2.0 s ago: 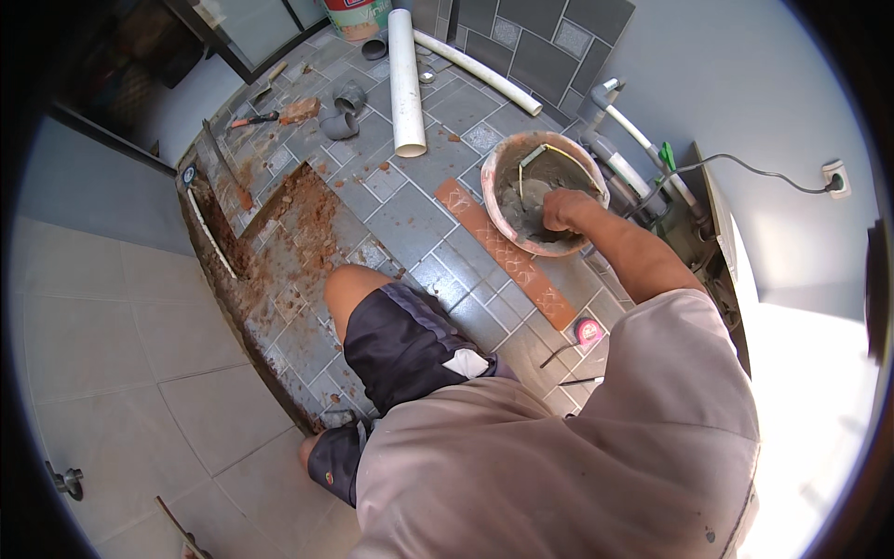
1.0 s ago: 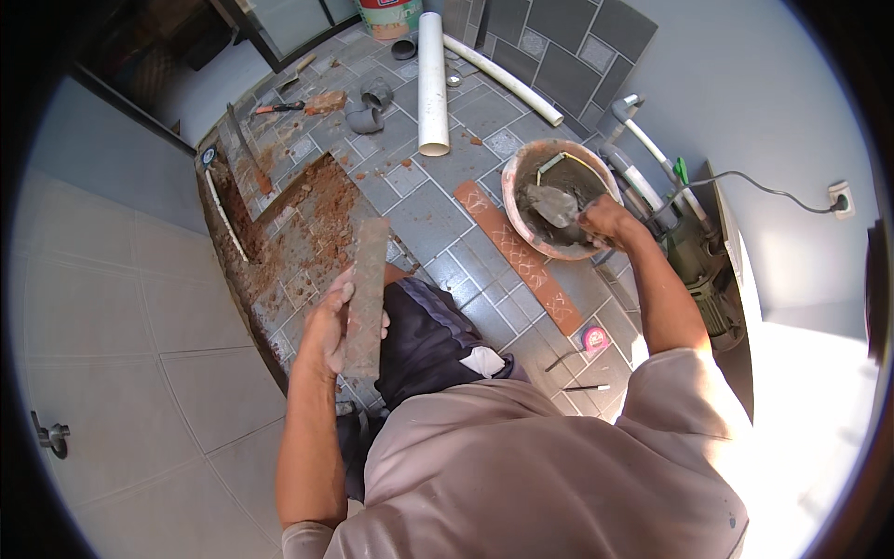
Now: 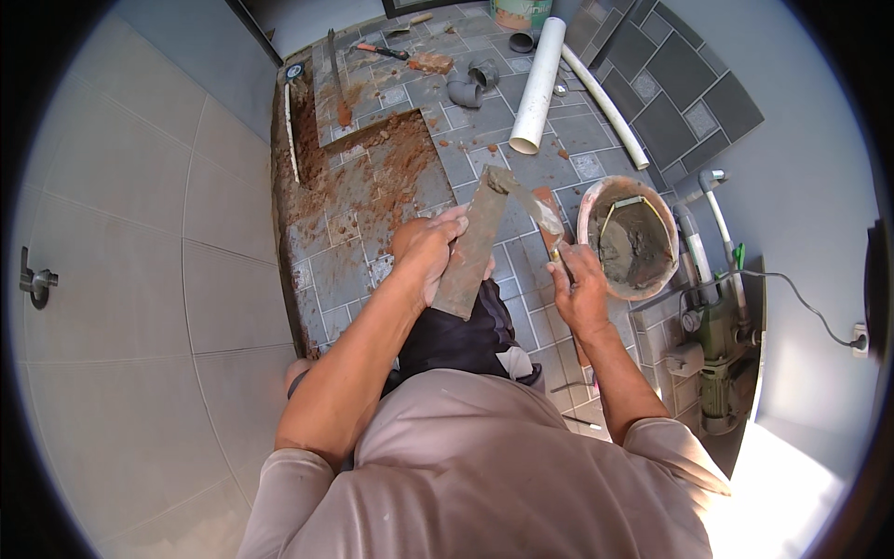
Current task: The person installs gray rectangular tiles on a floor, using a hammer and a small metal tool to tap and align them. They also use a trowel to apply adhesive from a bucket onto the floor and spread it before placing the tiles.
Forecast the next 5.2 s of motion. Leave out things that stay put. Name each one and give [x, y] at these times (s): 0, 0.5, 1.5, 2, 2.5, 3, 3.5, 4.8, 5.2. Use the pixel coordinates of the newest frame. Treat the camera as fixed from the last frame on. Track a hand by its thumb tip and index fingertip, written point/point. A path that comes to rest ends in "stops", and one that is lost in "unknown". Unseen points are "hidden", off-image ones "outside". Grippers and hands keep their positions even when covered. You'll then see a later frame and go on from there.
metal pointed trowel: [541, 214] [532, 232] [632, 239] [616, 240] [611, 248] [605, 243] [577, 222] [500, 252] [597, 229]
narrow gray tile strip: [472, 243] [460, 239] [405, 236] [349, 285] [377, 254] [414, 239] [475, 213] [425, 217] [387, 212]
left hand: [465, 219]/[481, 209] [448, 217]/[460, 206] [390, 223]/[411, 203] [339, 269]/[354, 251] [365, 238]/[381, 238] [402, 219]/[417, 227] [458, 193]/[468, 203] [403, 194]/[413, 193] [366, 191]/[386, 200]
right hand: [555, 268]/[561, 246] [567, 280]/[567, 259] [641, 282]/[645, 275] [613, 255]/[611, 256] [626, 266]/[624, 273] [611, 256]/[615, 264] [590, 286]/[589, 268] [545, 296]/[543, 272] [621, 271]/[626, 257]

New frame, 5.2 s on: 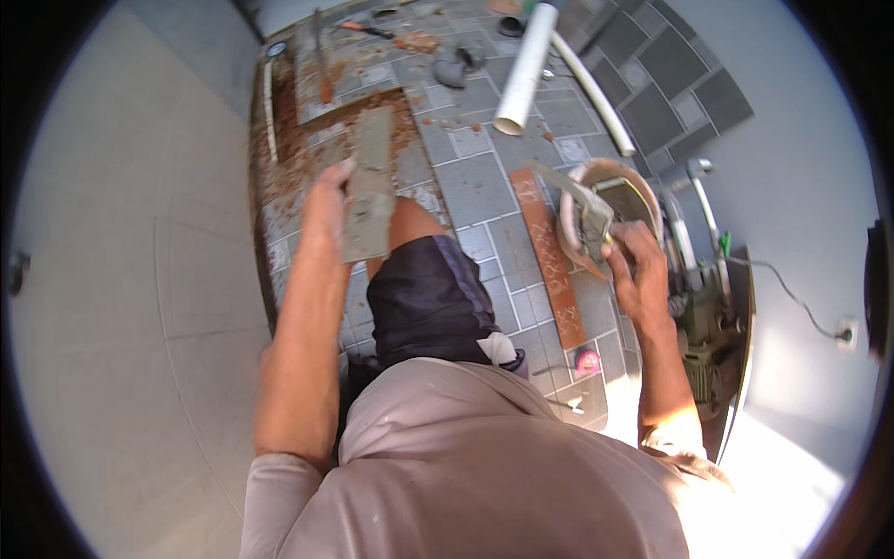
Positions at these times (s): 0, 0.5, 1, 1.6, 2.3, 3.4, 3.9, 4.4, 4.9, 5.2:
metal pointed trowel: [587, 207] [604, 219] [612, 219] [506, 203] [516, 199] [512, 201] [479, 238] [497, 200] [496, 171] [518, 152]
narrow gray tile strip: [369, 184] [341, 215] [425, 205] [453, 198] [443, 198] [431, 193] [411, 197] [416, 204] stops
left hand: [348, 162]/[368, 172] [323, 200]/[339, 202] [412, 180]/[426, 183] [432, 172]/[446, 179] [417, 164]/[443, 164] [408, 166]/[434, 159] [383, 173]/[421, 168] [393, 180]/[429, 182] [393, 177]/[424, 178] [396, 179]/[425, 174]
right hand: [610, 250]/[616, 236] [602, 247]/[603, 245] [633, 250]/[630, 257] [529, 259]/[537, 241] [567, 232]/[566, 210] [573, 239]/[575, 219] [535, 282]/[536, 263] [568, 215]/[563, 195] [549, 213]/[554, 199] [556, 204]/[561, 190]

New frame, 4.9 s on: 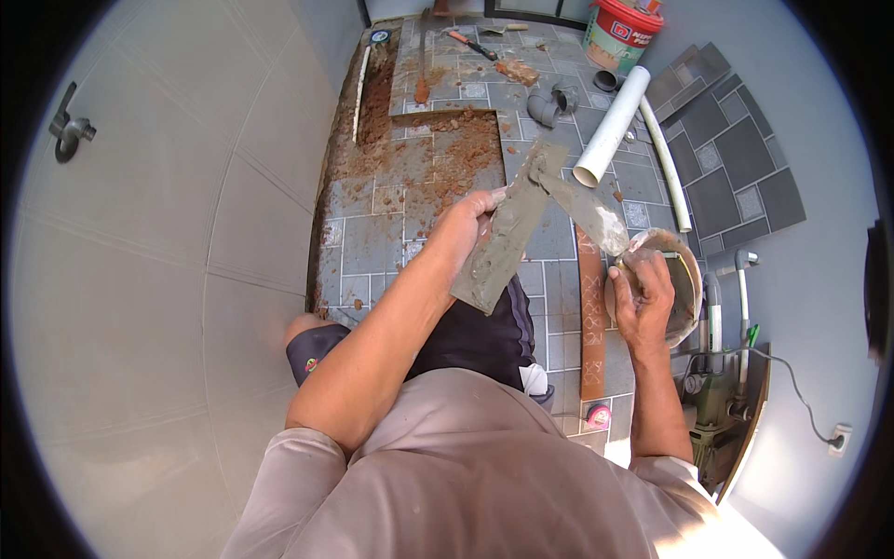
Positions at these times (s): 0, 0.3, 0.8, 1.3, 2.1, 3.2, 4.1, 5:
metal pointed trowel: [594, 218] [619, 207] [576, 256] [564, 262] [626, 231] [568, 335] hidden hidden
narrow gray tile strip: [510, 228] [507, 229] [499, 199] [498, 195] [505, 238] [329, 290] [356, 353] [361, 449]
left hand: [492, 194]/[518, 203] [492, 196]/[516, 200] [482, 180]/[507, 188] [475, 173]/[497, 184] [487, 208]/[511, 210] [305, 280]/[330, 273] [297, 422]/[307, 418] [396, 491]/[390, 497]
right hand: [616, 268]/[625, 256] [626, 261]/[632, 250] [591, 318]/[587, 314] [589, 322]/[596, 309] [635, 284]/[644, 274] [346, 217]/[332, 223] [335, 323]/[344, 326] [333, 443]/[336, 436]

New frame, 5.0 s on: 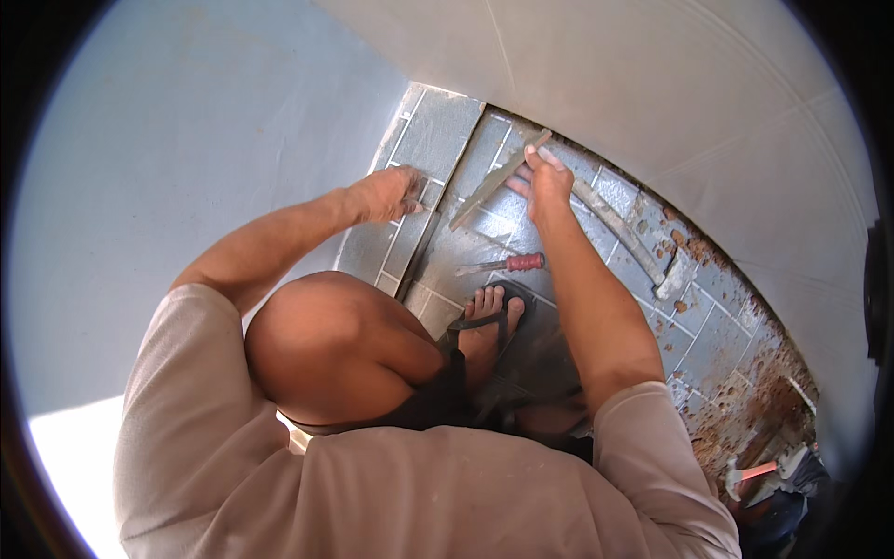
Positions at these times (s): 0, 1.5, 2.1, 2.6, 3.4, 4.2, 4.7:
narrow gray tile strip: [499, 180] [471, 152] stops
wooden-handled hammer: [626, 235] [626, 235] [626, 235] [626, 235] [626, 235] [504, 229] [462, 269]
red-handled screwdriver: [506, 264] [506, 264] [506, 264] [527, 258] [672, 377] [672, 377] hidden
left hand: [418, 210]/[410, 193] [447, 197]/[428, 191] [458, 194]/[465, 126] [453, 187]/[459, 124] [461, 196]/[464, 125] [462, 184]/[466, 123] [465, 166]/[468, 119]
right hand: [526, 149]/[530, 149] [474, 156]/[486, 140] [475, 181]/[479, 157] [552, 284]/[544, 269] [648, 279]/[665, 255] [499, 251]/[507, 237] [461, 283]/[476, 262]

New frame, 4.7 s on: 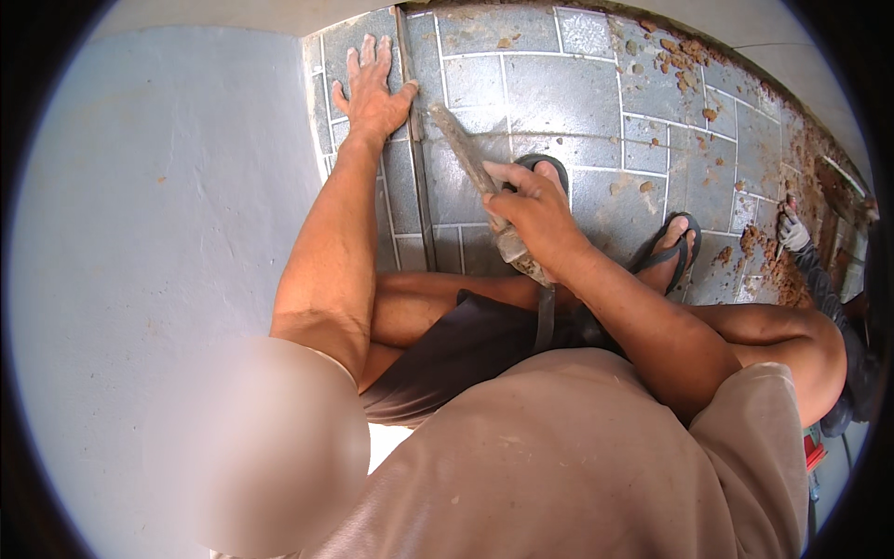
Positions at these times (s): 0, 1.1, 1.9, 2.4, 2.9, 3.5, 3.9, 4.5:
wooden-handled hammer: [482, 184] [479, 180] [485, 144] [469, 125] [476, 170] [476, 178] [475, 110] [464, 111]
left hand: [414, 85]/[387, 39] [413, 81]/[388, 39] [424, 114]/[381, 49] [425, 126]/[384, 56] [420, 92]/[382, 40] stops
right hand: [490, 199]/[491, 170] [486, 196]/[480, 169] [493, 169]/[492, 138] [474, 149]/[475, 122] [485, 201]/[488, 168] [490, 208]/[492, 172] [477, 134]/[483, 108] [470, 137]/[474, 108]

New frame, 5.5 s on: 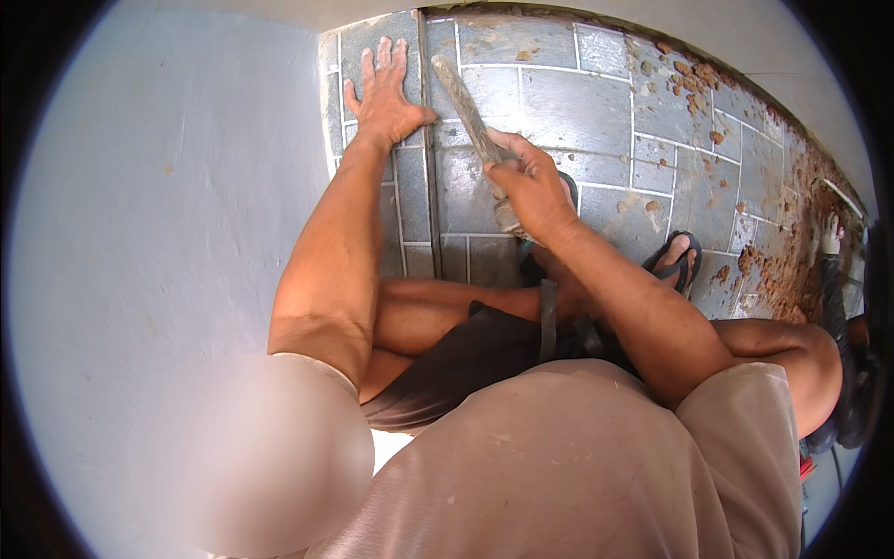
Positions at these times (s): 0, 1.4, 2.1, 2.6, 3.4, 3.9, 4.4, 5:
wooden-handled hammer: [479, 137] [575, 99] [498, 196] [496, 192] [500, 174] [499, 197] stops
left hand: [432, 117]/[402, 42] [418, 38]/[406, 26] [414, 39]/[413, 34] [422, 40]/[420, 40] [434, 100]/[393, 80] [437, 102]/[394, 68] stops
right hand: [486, 169]/[490, 140] [580, 142]/[586, 101] [511, 221]/[510, 191] [506, 220]/[507, 190] [511, 203]/[505, 179] [510, 219]/[511, 197] stops

